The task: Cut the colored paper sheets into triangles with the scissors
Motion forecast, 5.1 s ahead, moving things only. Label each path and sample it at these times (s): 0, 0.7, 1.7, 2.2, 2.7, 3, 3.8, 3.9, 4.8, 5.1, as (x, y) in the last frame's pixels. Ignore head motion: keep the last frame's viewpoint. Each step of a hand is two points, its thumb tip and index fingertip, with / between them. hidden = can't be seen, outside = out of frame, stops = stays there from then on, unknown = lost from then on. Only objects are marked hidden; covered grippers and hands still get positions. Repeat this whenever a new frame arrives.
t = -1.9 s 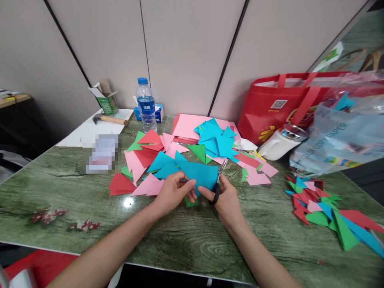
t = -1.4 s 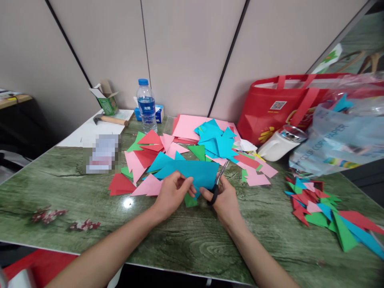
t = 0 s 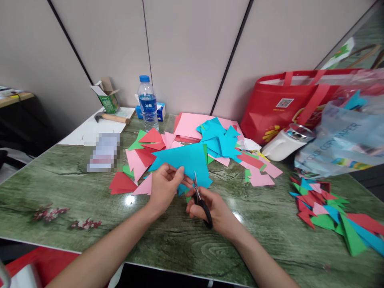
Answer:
folded blue paper sheet: (187, 161) (187, 161) (190, 164) (190, 164) (190, 164) (189, 163) (184, 159) (184, 159) (193, 168) (193, 168)
left hand: (187, 166)/(179, 174) (185, 166)/(178, 174) (191, 171)/(183, 179) (191, 170)/(183, 179) (191, 171)/(183, 179) (190, 170)/(182, 178) (188, 167)/(179, 175) (188, 168)/(180, 175) (197, 176)/(192, 187) (196, 176)/(191, 187)
right hand: (188, 208)/(188, 199) (187, 203)/(190, 201) (186, 210)/(194, 198) (185, 207)/(194, 199) (185, 201)/(194, 200) (186, 202)/(197, 193) (192, 202)/(190, 177) (190, 203)/(189, 178) (188, 206)/(192, 195) (187, 205)/(193, 196)

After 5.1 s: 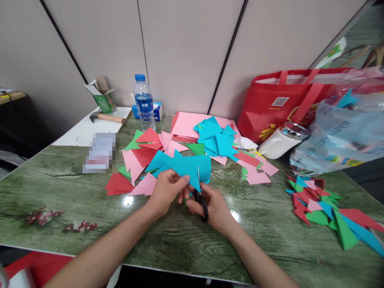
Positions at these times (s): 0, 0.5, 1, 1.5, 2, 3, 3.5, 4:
black-handled scissors: (201, 198) (201, 197) (201, 197) (202, 199) (202, 199) (204, 196) (206, 189) (211, 182)
folded blue paper sheet: (190, 168) (189, 168) (188, 167) (189, 171) (188, 171) (190, 174) (190, 175) (156, 161)
left hand: (193, 176)/(188, 187) (193, 175)/(187, 188) (190, 170)/(190, 189) (192, 175)/(189, 192) (192, 175)/(189, 192) (194, 179)/(190, 195) (192, 175)/(188, 192) (180, 163)/(182, 165)
right hand: (184, 205)/(190, 195) (184, 201)/(191, 197) (183, 201)/(191, 198) (185, 204)/(191, 196) (185, 203)/(190, 197) (184, 201)/(193, 195) (190, 192)/(197, 190) (202, 180)/(208, 173)

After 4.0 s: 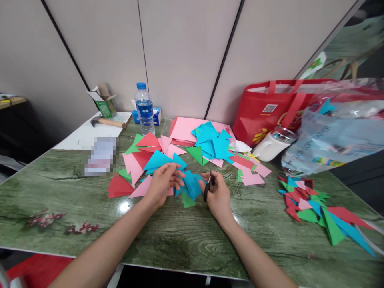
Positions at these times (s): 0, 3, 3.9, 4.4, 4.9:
black-handled scissors: (209, 183) hidden (207, 176) (210, 175) (194, 192)
blue paper sheet with diagonal fold: hidden hidden (196, 190) (196, 186) (182, 166)
left hand: (179, 165)/(181, 167) (188, 184)/(193, 176) (186, 170)/(180, 184) (193, 178)/(186, 191) (179, 165)/(176, 175)

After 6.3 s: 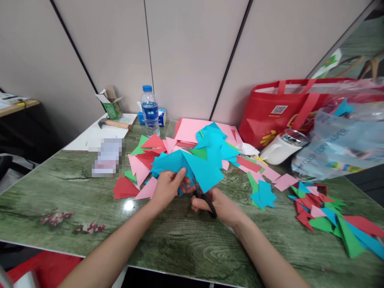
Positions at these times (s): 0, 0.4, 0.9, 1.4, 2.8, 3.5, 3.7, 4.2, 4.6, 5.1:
left hand: (189, 170)/(190, 185) (194, 176)/(192, 189) (192, 176)/(189, 190) (192, 176)/(188, 190) (189, 175)/(186, 189) stops

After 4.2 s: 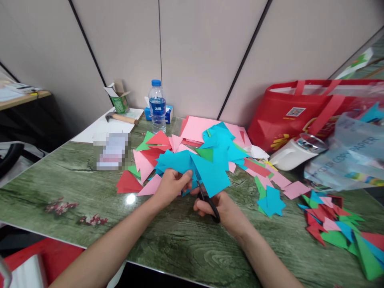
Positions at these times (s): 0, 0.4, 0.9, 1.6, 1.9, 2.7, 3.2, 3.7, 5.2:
blue paper sheet with diagonal fold: (200, 168) (201, 169) (201, 169) (202, 172) (203, 173) (202, 174) (202, 174) (203, 175) (205, 180)

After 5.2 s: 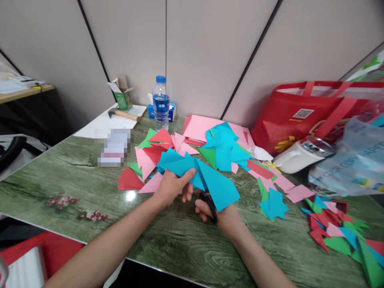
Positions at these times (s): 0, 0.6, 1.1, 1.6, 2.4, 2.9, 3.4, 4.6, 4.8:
black-handled scissors: (206, 199) (209, 205) (210, 207) (209, 205) (207, 200) (206, 198) (205, 198) hidden hidden
blue paper sheet with diagonal fold: (208, 179) (211, 185) stops
left hand: (197, 171)/(192, 186) (200, 175)/(194, 187) (200, 175)/(194, 186) (195, 167)/(189, 178) (195, 168)/(194, 171) (195, 168)/(194, 170) (195, 169)/(195, 171) stops
right hand: (194, 201)/(196, 195) (188, 203)/(194, 204) (192, 201)/(195, 204) (190, 202)/(190, 197) unknown

